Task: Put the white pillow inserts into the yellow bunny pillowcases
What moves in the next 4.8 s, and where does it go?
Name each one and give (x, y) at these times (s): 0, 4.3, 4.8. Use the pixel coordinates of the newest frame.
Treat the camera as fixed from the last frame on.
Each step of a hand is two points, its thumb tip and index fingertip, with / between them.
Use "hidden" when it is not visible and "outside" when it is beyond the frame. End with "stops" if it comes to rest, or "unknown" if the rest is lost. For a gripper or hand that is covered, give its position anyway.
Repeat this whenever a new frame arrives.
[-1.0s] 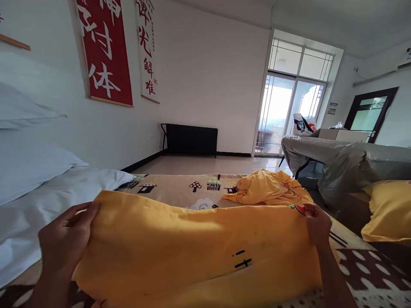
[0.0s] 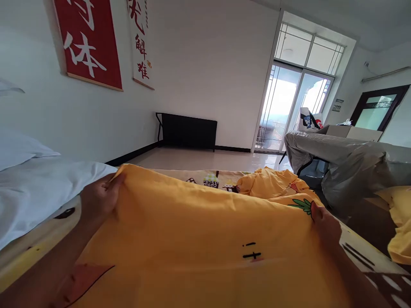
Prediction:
empty yellow pillowcase with carrot print: (205, 248) outside outside
left hand: (125, 177)/(123, 178) (222, 237)/(225, 223) (126, 254)/(133, 240)
right hand: (311, 207)/(312, 212) (228, 236)/(221, 223) (293, 238)/(288, 229)

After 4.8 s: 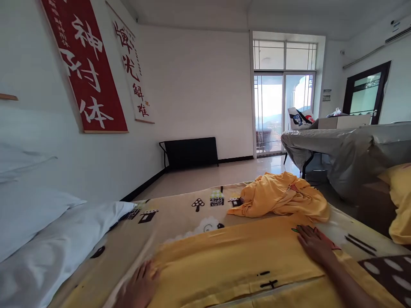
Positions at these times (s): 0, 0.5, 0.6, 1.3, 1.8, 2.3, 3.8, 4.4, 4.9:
left hand: (153, 279)/(158, 266) (238, 252)/(238, 241) (238, 252)/(238, 240) (186, 266)/(186, 253) (206, 254)/(209, 238) (222, 249)/(218, 237) outside outside outside
right hand: (298, 239)/(293, 231) (240, 247)/(237, 239) (242, 247)/(240, 236) (275, 241)/(272, 230) (266, 239)/(260, 234) (256, 242)/(255, 230) outside outside unknown

